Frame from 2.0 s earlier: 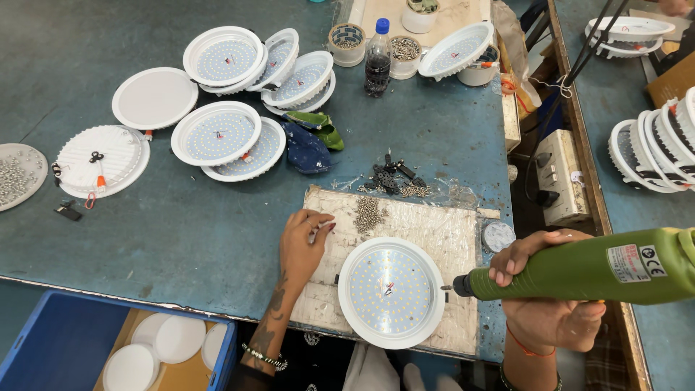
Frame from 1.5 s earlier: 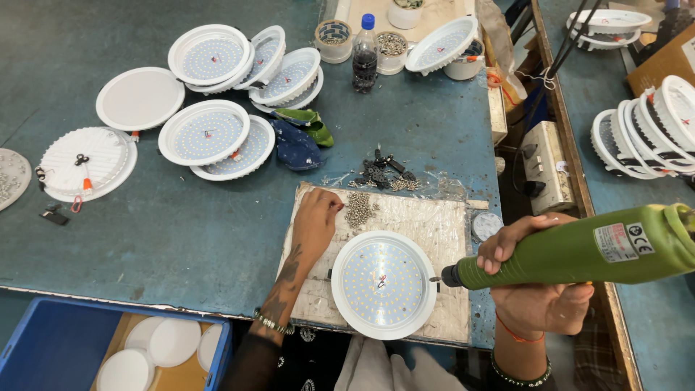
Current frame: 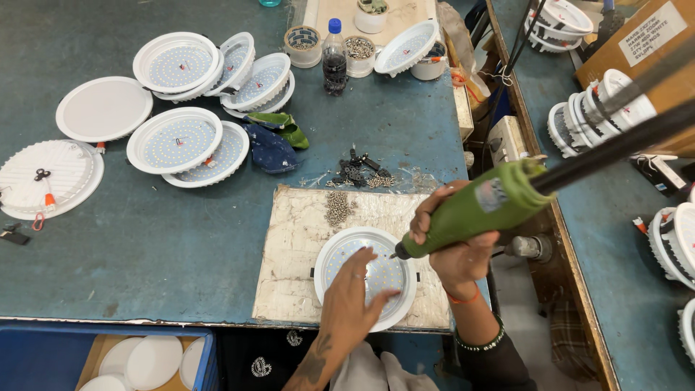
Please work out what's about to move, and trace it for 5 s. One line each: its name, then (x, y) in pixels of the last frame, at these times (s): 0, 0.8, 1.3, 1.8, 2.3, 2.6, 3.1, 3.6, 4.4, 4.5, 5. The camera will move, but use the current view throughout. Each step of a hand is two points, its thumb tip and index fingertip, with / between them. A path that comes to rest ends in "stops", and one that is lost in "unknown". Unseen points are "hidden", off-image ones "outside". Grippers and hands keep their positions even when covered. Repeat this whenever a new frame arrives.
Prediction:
green electric screwdriver: (472, 212) (433, 192) (427, 203) (528, 182) (517, 194) (521, 196) (482, 199) (473, 199) (418, 243) (408, 248) (374, 248)
left hand: (395, 292)/(368, 247) (380, 327)/(386, 286) (381, 325)/(386, 285) (367, 285)/(375, 266) (324, 214)/(323, 211) (311, 216)/(310, 216) (319, 255)/(329, 257) (331, 268)/(340, 278) (321, 287)/(323, 300) (323, 287)/(325, 308) (322, 288)/(332, 308)
right hand: (499, 237)/(445, 193) (445, 213)/(408, 183) (443, 222)/(401, 197) (562, 217)/(498, 178) (549, 224)/(484, 188) (559, 232)/(474, 198) (518, 241)/(429, 200) (506, 247)/(415, 207) (437, 281)/(380, 239) (428, 285)/(373, 243) (384, 285)/(341, 250)

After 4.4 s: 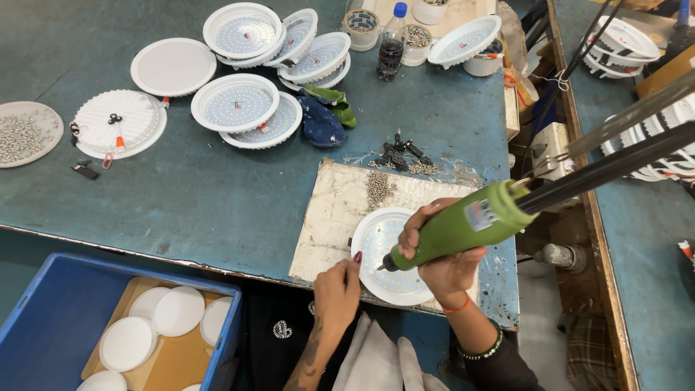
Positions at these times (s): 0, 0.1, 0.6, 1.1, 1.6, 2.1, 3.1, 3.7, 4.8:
green electric screwdriver: (462, 226) (449, 230) (410, 227) (387, 241) (470, 218) (578, 212) (646, 118) stops
round white LED panel light: (397, 256) (397, 256) (397, 257) (398, 255) (396, 256) (394, 237) (404, 250) stops
left hand: (356, 260)/(354, 273) (357, 260)/(354, 281) (356, 261)/(362, 282) (354, 262)/(363, 279) (356, 261)/(364, 280) (359, 273)/(363, 283) (385, 268)/(367, 245) (409, 302)/(421, 258) (411, 300)/(421, 257)
right hand: (488, 253)/(430, 213) (477, 257)/(421, 217) (432, 253)/(388, 221) (413, 261)/(365, 236) (515, 249)/(445, 210) (627, 255)/(529, 213) (445, 255)/(447, 241) (444, 257)/(445, 239) (530, 227)/(580, 200)

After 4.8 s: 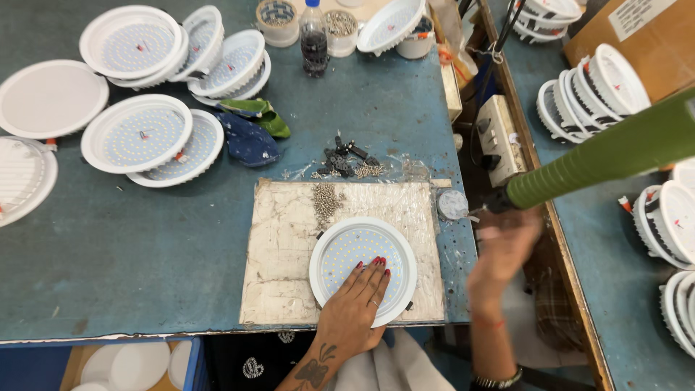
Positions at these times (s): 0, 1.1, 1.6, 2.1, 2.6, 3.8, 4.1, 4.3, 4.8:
green electric screwdriver: (603, 154) (577, 211) (571, 210) (504, 229) (473, 227) (477, 235) (455, 191) (433, 193) (433, 192)
left hand: (381, 318)/(383, 272) (405, 273)/(410, 263) (413, 292)/(388, 244) (388, 310)/(394, 281) stops
right hand: (485, 229)/(530, 194) (655, 240)/(540, 181) (646, 238)/(540, 176) (536, 256)/(477, 201) (501, 251)/(451, 207) (513, 261)/(451, 218) (492, 211)/(429, 176) (463, 209)/(411, 178) (463, 210)/(411, 179)

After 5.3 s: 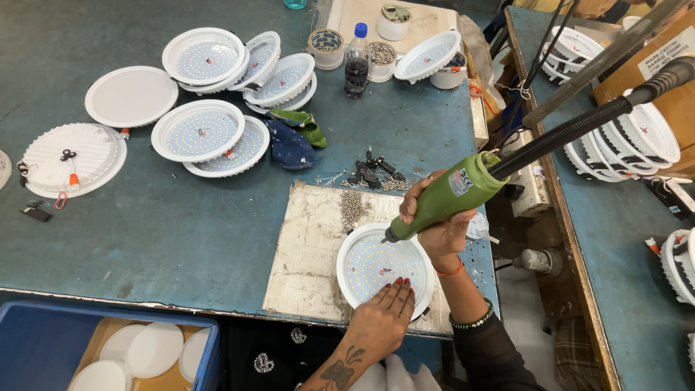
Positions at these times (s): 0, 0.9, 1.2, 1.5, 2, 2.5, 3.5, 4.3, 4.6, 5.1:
green electric screwdriver: (447, 197) (443, 204) (439, 204) (447, 223) (428, 228) (424, 221) (495, 222) (477, 283) (464, 283) (451, 284)
left hand: (402, 317)/(406, 293) (402, 317)/(406, 291) (402, 318)/(407, 292) (403, 319)/(408, 293) (403, 319)/(408, 293) (402, 320)/(409, 294) (373, 312)/(379, 297) (349, 254)/(342, 221) (346, 254)/(348, 224) (346, 256)/(349, 225)
right hand: (476, 214)/(428, 187) (467, 222)/(421, 191) (464, 227)/(421, 192) (484, 252)/(421, 214) (461, 258)/(404, 220) (452, 243)/(397, 213) (546, 253)/(469, 219) (512, 322)/(452, 267) (491, 323)/(438, 268) (463, 323)/(424, 271)

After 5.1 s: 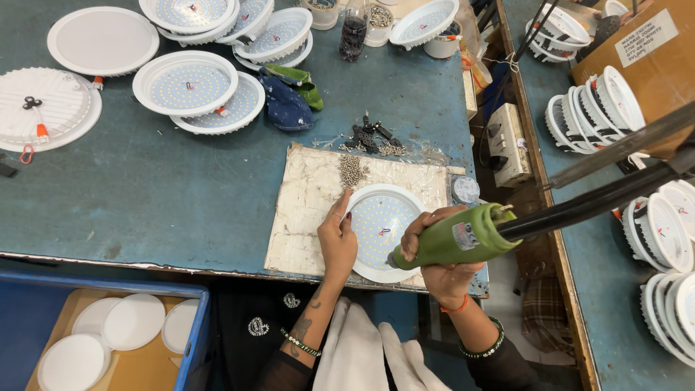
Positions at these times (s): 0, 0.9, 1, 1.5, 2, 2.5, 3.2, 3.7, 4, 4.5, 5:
green electric screwdriver: (456, 239) (520, 237) (522, 231) (579, 199) (564, 75) stops
round white LED panel light: (386, 232) (400, 232) (406, 231) (398, 243) (432, 267) (657, 198) outside outside stops
stack of white LED panel lights: (586, 116) (586, 116) (586, 116) (586, 116) (586, 116) (586, 116) (586, 116) (586, 116) (601, 131) (612, 177) (603, 215)
round white LED panel light: (621, 98) (621, 98) (621, 98) (621, 98) (621, 98) (621, 98) (621, 98) (621, 98) (638, 106) (668, 157) (673, 195)
left hand: (345, 221)/(348, 190) (357, 219)/(363, 187) (360, 219)/(368, 190) (360, 224)/(363, 200) (396, 238)/(395, 214) (402, 235)/(405, 219) (400, 238)/(408, 231) (385, 241)/(389, 237) (384, 242)/(390, 239) (450, 240)/(459, 231) (546, 226)/(547, 218)
right hand: (476, 268)/(432, 226) (599, 257)/(505, 228) (598, 259)/(512, 220) (608, 240)/(548, 194) (473, 258)/(466, 256) (650, 228)/(658, 231) (645, 208)/(666, 208) (537, 136)/(540, 135) (559, 155)/(558, 153) (570, 213)/(576, 205) (570, 242)/(588, 238)

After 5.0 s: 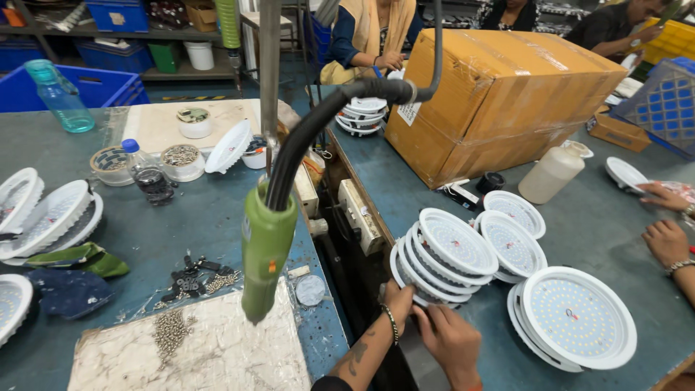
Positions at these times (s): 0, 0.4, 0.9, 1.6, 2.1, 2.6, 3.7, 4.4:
stack of white LED panel lights: (438, 266) (419, 295) (360, 388) outside outside outside stops
round white LED panel light: (457, 242) (433, 271) outside outside outside outside outside outside
left hand: (414, 285)/(416, 275) (396, 306)/(389, 297) outside outside outside outside outside outside
right hand: (421, 306)/(431, 297) (427, 309)/(434, 302) outside outside outside outside outside outside

